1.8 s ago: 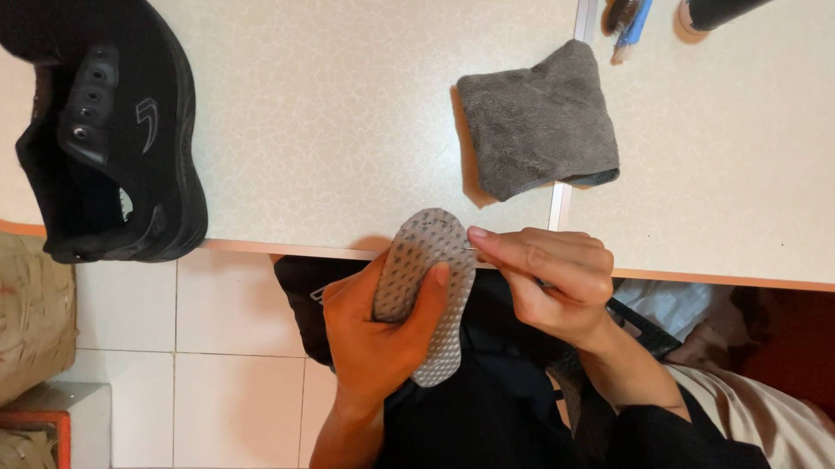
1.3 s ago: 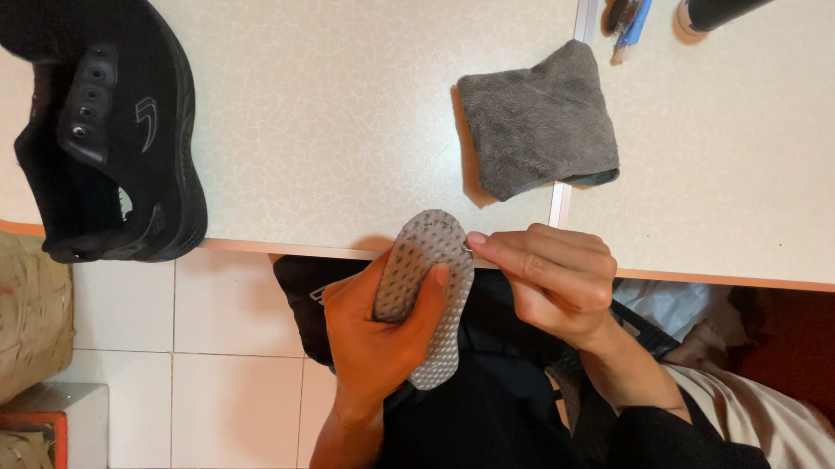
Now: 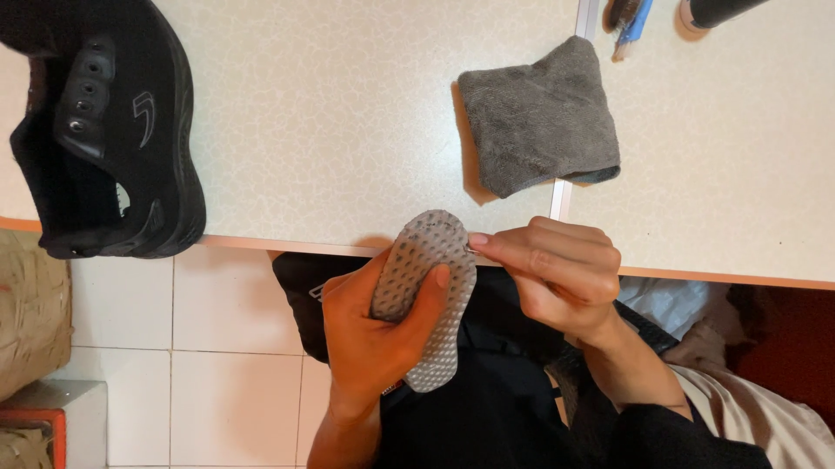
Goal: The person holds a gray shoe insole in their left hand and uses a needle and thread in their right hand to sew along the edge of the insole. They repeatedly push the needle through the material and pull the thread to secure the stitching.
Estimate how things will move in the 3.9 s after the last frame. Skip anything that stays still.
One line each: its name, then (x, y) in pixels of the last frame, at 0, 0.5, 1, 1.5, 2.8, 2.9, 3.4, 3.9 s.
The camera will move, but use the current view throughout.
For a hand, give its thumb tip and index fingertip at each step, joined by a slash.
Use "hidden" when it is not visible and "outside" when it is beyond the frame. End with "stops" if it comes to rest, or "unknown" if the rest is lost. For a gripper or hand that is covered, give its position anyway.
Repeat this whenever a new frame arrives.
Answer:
gray dimpled insole: (425, 297) (434, 306) (435, 308) (443, 310) (462, 320) (464, 322) (473, 283) (457, 308)
thin metal hooked needle tool: (543, 263) (552, 254) (555, 259) (577, 236) (603, 246) (600, 246) (604, 222) (618, 246)
left hand: (443, 266)/(430, 295) (454, 273)/(443, 215) (457, 275)/(445, 217) (478, 260)/(484, 225) (493, 287)/(498, 253) (492, 289)/(497, 259) (509, 278)/(510, 235) (490, 290)/(484, 263)
right hand: (501, 240)/(478, 239) (500, 225)/(479, 221) (512, 225)/(481, 226) (519, 229)/(495, 224) (542, 250)/(524, 243) (541, 261)/(523, 252) (564, 218)/(533, 236) (565, 245)/(516, 254)

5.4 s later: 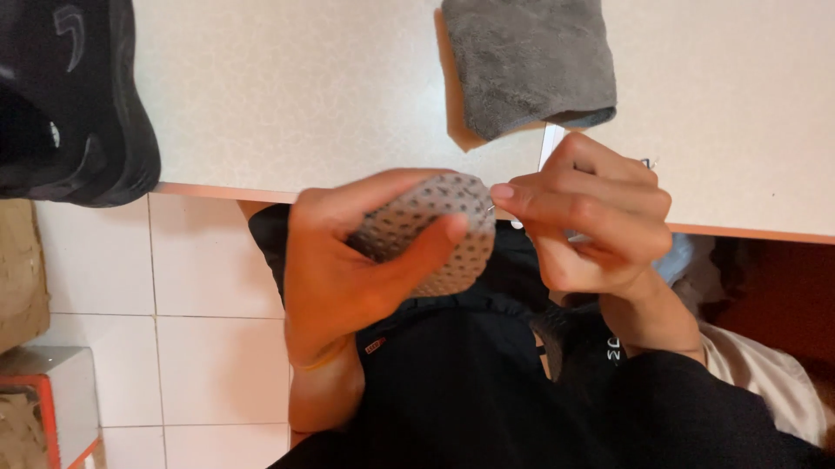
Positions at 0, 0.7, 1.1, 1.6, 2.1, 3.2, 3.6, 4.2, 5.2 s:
gray dimpled insole: (428, 240) (417, 253) (431, 239) (433, 228) (412, 240) (456, 254) (442, 270) (484, 358) (500, 371)
thin metal hooked needle tool: (573, 184) (560, 181) (580, 161) (582, 152) (540, 190) (577, 214) (628, 271) (633, 343) (669, 334)
left hand: (466, 218)/(469, 190) (451, 228)/(458, 201) (464, 215)/(457, 178) (463, 208)/(459, 179) (439, 221)/(429, 187) (478, 229)/(480, 197) (455, 229)/(454, 209) (507, 321)/(511, 276) (528, 313)/(535, 265)
right hand: (530, 177)/(506, 198) (501, 177)/(480, 193) (514, 174)/(488, 176) (519, 170)/(488, 163) (485, 175)/(464, 179) (538, 194)/(527, 206) (591, 264)/(565, 262) (574, 324)/(566, 290) (583, 303)/(572, 303)

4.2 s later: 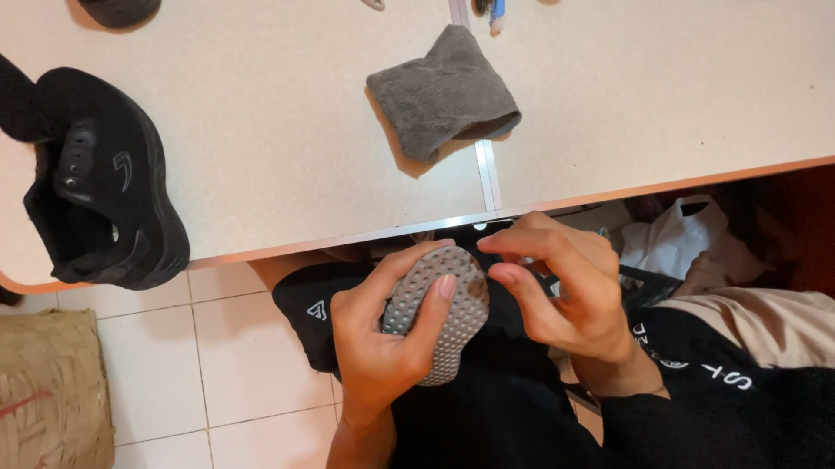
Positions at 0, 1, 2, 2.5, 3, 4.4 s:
gray dimpled insole: (438, 314) (442, 310) (441, 288) (443, 260) (447, 233) (446, 241)
thin metal hooked needle tool: (545, 267) (546, 241) (535, 224) (536, 195) (547, 174) (548, 176)
left hand: (445, 277)/(444, 246) (445, 257)/(447, 225) (438, 242)/(436, 209) (440, 217)/(442, 190) (438, 196)/(435, 174) (443, 195)/(440, 169)
right hand: (492, 263)/(487, 244) (482, 239)/(470, 238) (477, 244)/(456, 233) (469, 211)/(456, 210) (486, 181)/(476, 174) (484, 172)/(471, 168)

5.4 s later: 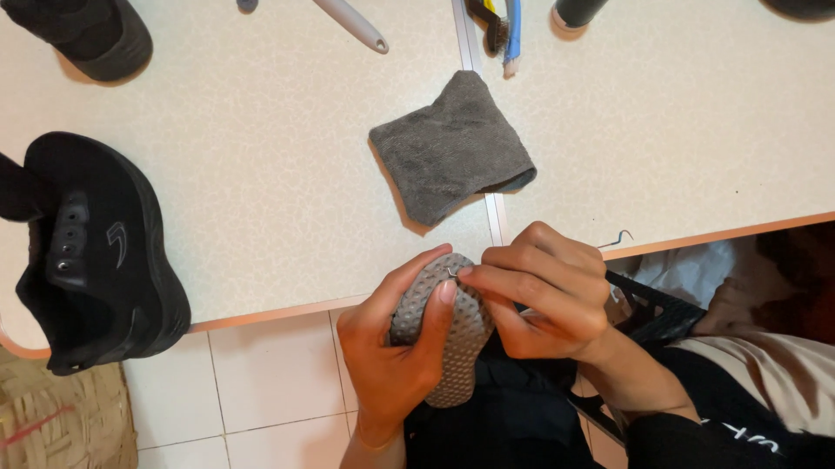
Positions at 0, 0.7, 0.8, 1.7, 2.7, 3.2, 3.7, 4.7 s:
gray dimpled insole: (446, 328) (447, 325) (447, 326) (452, 331) (432, 420) (429, 423) (428, 410) (477, 387)
thin metal hooked needle tool: (541, 257) (540, 257) (540, 258) (563, 270) (531, 376) (524, 384) (535, 357) (600, 331)
left hand: (445, 283)/(447, 253) (442, 281)/(442, 250) (445, 283)/(444, 252) (446, 289)/(444, 255) (431, 376)/(423, 346) (428, 379)/(420, 347) (415, 368)/(416, 334) (478, 322)/(478, 280)
right hand: (479, 266)/(465, 272) (475, 267)/(463, 269) (479, 265)/(464, 270) (499, 255)/(484, 260) (476, 390)/(468, 384) (466, 416)/(468, 386) (506, 331)/(474, 356) (535, 299)/(524, 299)

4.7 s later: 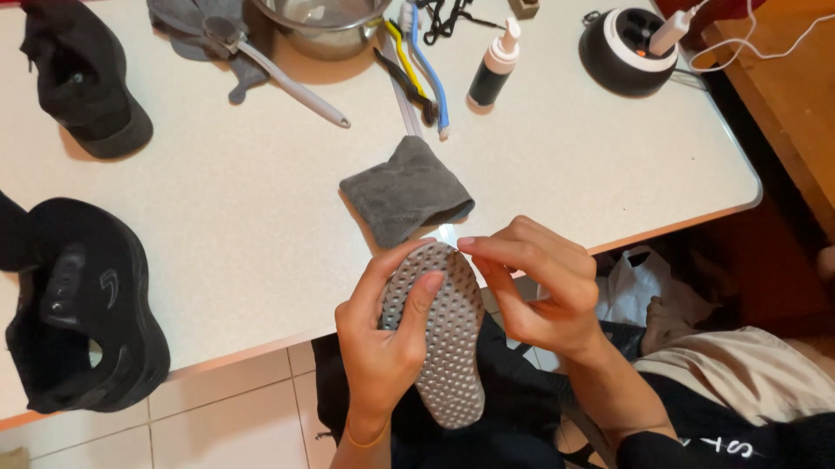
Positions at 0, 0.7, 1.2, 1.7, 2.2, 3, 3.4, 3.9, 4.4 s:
gray dimpled insole: (441, 330) (418, 306) (388, 282) (385, 287) (392, 288) (407, 280) (410, 262) (397, 253) (390, 262)
thin metal hooked needle tool: (521, 258) (490, 236) (446, 220) (442, 221) (449, 226) (463, 210) (460, 199) (446, 196) (441, 202)
left hand: (434, 272)/(431, 245) (409, 260)/(408, 229) (382, 247)/(382, 219) (379, 252)/(377, 223) (382, 254)/(382, 226) (394, 243)/(395, 219) (398, 226)/(400, 208) (390, 222)/(387, 199) (382, 234)/(382, 210)
right hand: (473, 249)/(463, 240) (455, 235)/(438, 227) (416, 220)/(401, 216) (408, 223)/(392, 219) (416, 226)/(397, 224) (422, 219)/(410, 210) (427, 205)/(415, 202) (414, 203)/(399, 198) (405, 209)/(392, 205)

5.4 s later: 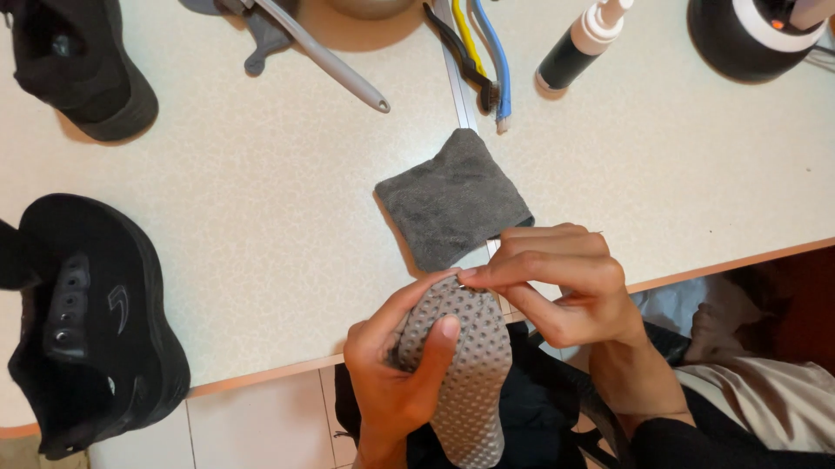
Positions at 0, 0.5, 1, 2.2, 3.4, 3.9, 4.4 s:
gray dimpled insole: (461, 363) (443, 383) (448, 355) (458, 337) stops
thin metal hooked needle tool: (540, 261) (529, 289) (526, 264) (521, 276) (514, 268) stops
left hand: (450, 316)/(455, 273) (435, 339)/(437, 295) (451, 312)/(456, 288) (462, 311)/(455, 288) (454, 308)/(451, 292) stops
right hand: (480, 275)/(463, 277) (482, 291)/(451, 297) (485, 275)/(466, 276) (474, 278)/(472, 275) (466, 278)/(466, 275) (465, 280)/(458, 273) (464, 282)/(462, 278)

